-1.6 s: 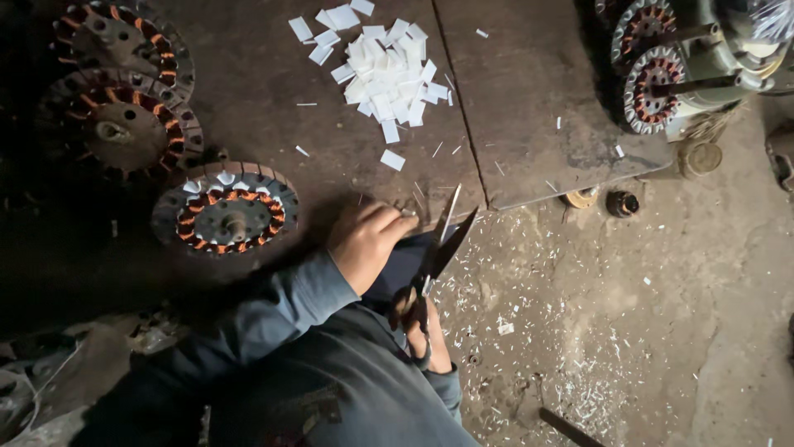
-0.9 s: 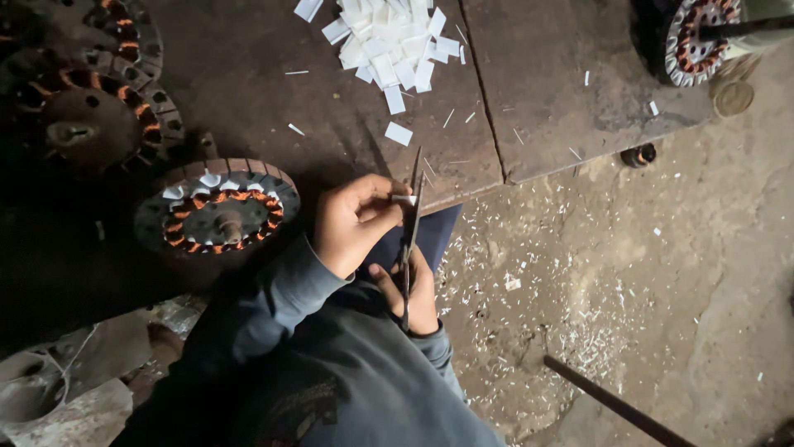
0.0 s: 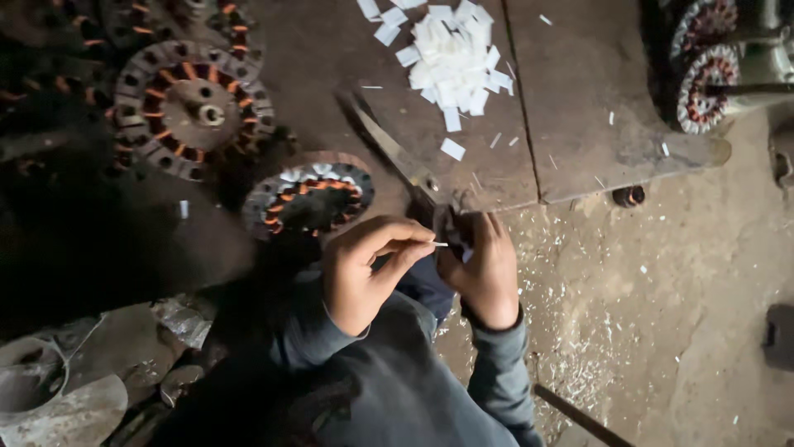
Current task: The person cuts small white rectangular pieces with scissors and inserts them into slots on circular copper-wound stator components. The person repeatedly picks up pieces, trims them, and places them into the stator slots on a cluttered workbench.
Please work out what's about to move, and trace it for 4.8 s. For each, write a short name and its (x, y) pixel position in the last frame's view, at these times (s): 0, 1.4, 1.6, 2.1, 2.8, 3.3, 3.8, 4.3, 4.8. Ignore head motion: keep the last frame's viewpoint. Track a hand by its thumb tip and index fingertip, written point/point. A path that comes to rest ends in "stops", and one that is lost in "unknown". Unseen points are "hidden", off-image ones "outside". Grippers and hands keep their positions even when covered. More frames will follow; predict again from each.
large metal scissors: (426, 186) (387, 135) stops
copper-wound stator with white inserts: (308, 199) (291, 169) (313, 170) (370, 197) (385, 195) (388, 216) (386, 219) (384, 220) (365, 173)
small white rectangular piece: (438, 243) (313, 207) (320, 205) (405, 252) hidden hidden hidden hidden (374, 186)
left hand: (426, 243)/(425, 229) (288, 219)/(260, 177) (315, 215)/(310, 177) (367, 241)/(367, 196) (381, 244)/(390, 201) (395, 276)/(386, 227) (404, 266)/(388, 229) (402, 267)/(382, 232) (363, 199)/(360, 162)
right hand: (443, 248)/(460, 219) (330, 217)/(326, 191) (340, 213)/(331, 187) (410, 256)/(421, 246) (416, 240)/(422, 235) (402, 272)/(427, 243) (430, 260)/(432, 241) (421, 265)/(426, 245) (429, 196)/(444, 165)

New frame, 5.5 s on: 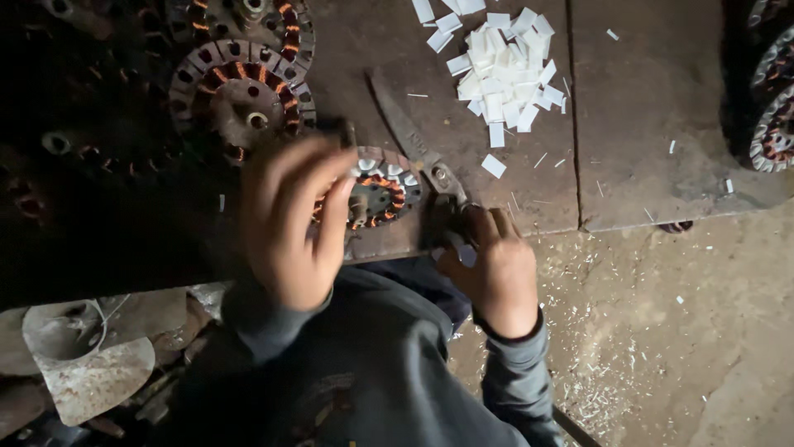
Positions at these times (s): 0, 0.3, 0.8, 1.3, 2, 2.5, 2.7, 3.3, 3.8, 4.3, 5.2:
large metal scissors: (437, 174) (444, 180) (483, 260) (467, 262) (455, 277) (459, 278) (456, 280) (492, 240) (484, 186) stops
copper-wound stator with white inserts: (362, 190) (324, 192) (324, 192) (324, 192) (324, 192) (324, 192) (324, 192) (324, 192) (324, 192) (324, 192) (336, 215)
small white rectangular piece: (494, 165) (494, 165) (503, 159) (488, 216) (492, 241) (493, 239) (495, 243) (454, 230) (452, 252) (424, 259) (412, 255)
left hand: (348, 186)/(343, 160) (430, 258)/(447, 244) (506, 209)/(518, 162) (478, 219)/(492, 213) (486, 247)/(491, 237) (485, 245)/(493, 237) (488, 247)/(495, 238) (446, 241)/(448, 224) (437, 262)/(439, 249) (424, 274)/(410, 274) (328, 221)/(299, 181)
right hand: (449, 250)/(463, 215) (457, 253)/(476, 220) (445, 300)/(446, 304) (433, 306)/(444, 276) (423, 292)/(430, 292) (416, 286)/(433, 286) (421, 290)/(431, 293) (470, 289)/(504, 276) (461, 277)/(460, 264) (438, 264)/(433, 259) (416, 269)/(422, 266)

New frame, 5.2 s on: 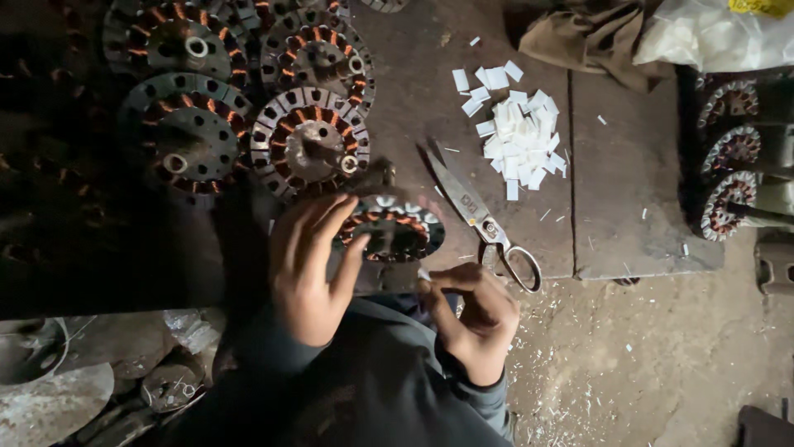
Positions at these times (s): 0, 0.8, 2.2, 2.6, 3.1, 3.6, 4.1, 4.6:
copper-wound stator with white inserts: (378, 226) (425, 244) (441, 248) (439, 247) (435, 257) (437, 264) stops
small white rectangular piece: (424, 274) hidden (447, 266) (448, 268) (450, 270) (452, 272) hidden hidden
left hand: (364, 234)/(350, 196) (410, 268)/(436, 225) (422, 264)/(450, 226) (415, 265)/(452, 224) (446, 270)/(449, 238) (445, 271)/(453, 242) (442, 277)/(452, 254) (447, 281)/(457, 260)
right hand: (428, 287)/(435, 283) (443, 265)/(455, 253) (449, 271)/(469, 264) (457, 266)/(462, 255) (460, 269)/(477, 247) (452, 273)/(463, 254) (452, 266)/(463, 256) (457, 277)/(467, 264)

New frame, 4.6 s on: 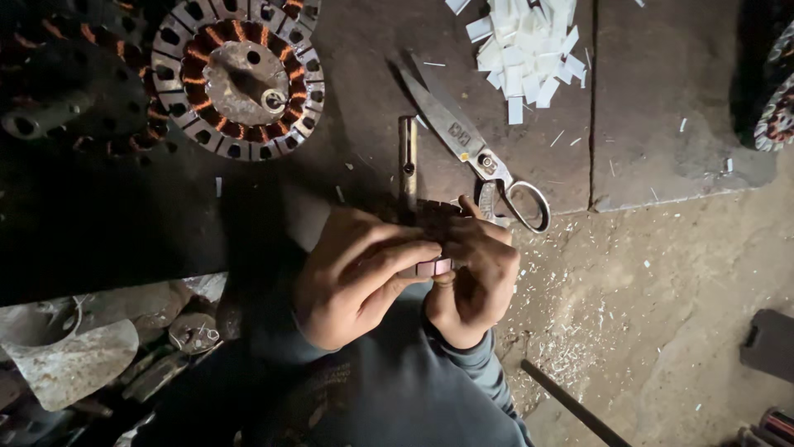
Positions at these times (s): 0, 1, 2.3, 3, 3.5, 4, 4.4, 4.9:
large metal scissors: (481, 159) (476, 162) (506, 276) (516, 286) (506, 302) (508, 303) (516, 270) (474, 188)
copper-wound stator with white inserts: (418, 252) (363, 176) (383, 191) stops
small white rectangular piece: (515, 110) (515, 110) (526, 91) (557, 280) (574, 295) (556, 303) (536, 284) (443, 248)
left hand: (422, 272)/(432, 249) (368, 179)/(355, 131) (527, 104)/(543, 81) (555, 293)/(571, 282) (574, 311)/(585, 298) (552, 305)/(574, 298) (538, 302)/(544, 285) (429, 266)/(432, 244)
right hand: (438, 262)/(452, 243) (485, 224)/(502, 190) (468, 332)/(455, 289) (458, 300)/(486, 295) (460, 307)/(464, 326) (464, 323)/(472, 334) (476, 296)/(495, 308) (471, 270)/(481, 257)

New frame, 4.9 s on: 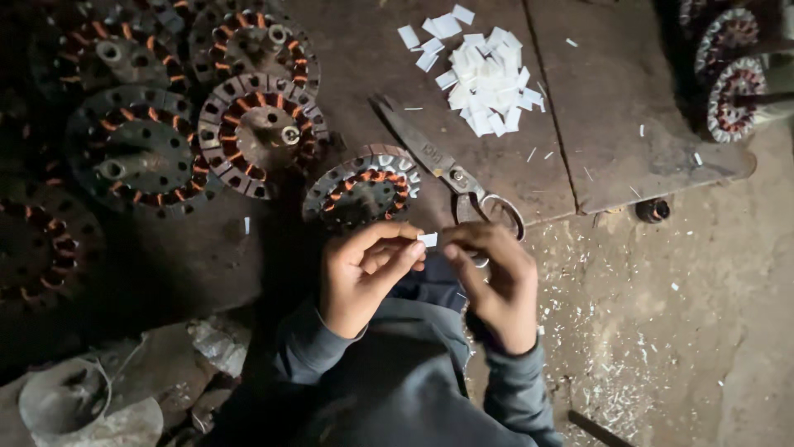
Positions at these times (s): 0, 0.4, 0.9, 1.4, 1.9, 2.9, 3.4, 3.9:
copper-wound stator with white inserts: (362, 189) (362, 189) (362, 189) (348, 195) (395, 231) (386, 232) (376, 242) (388, 270)
small white rectangular piece: (428, 240) (424, 254) (395, 273) (367, 173) hidden hidden (391, 251) hidden
left hand: (417, 251)/(417, 234) (417, 265)/(412, 263) (391, 271)/(372, 272) (346, 202)/(343, 149) (377, 253)/(391, 211) (365, 251)/(378, 210) (383, 260)/(369, 224) (401, 283)/(389, 256)
right hand: (453, 252)/(458, 238) (441, 261)/(440, 255) (397, 291)/(403, 269) (374, 185)/(382, 178) (413, 250)/(422, 237) (412, 248)/(409, 243) (394, 260)/(409, 223) (407, 280)/(426, 263)

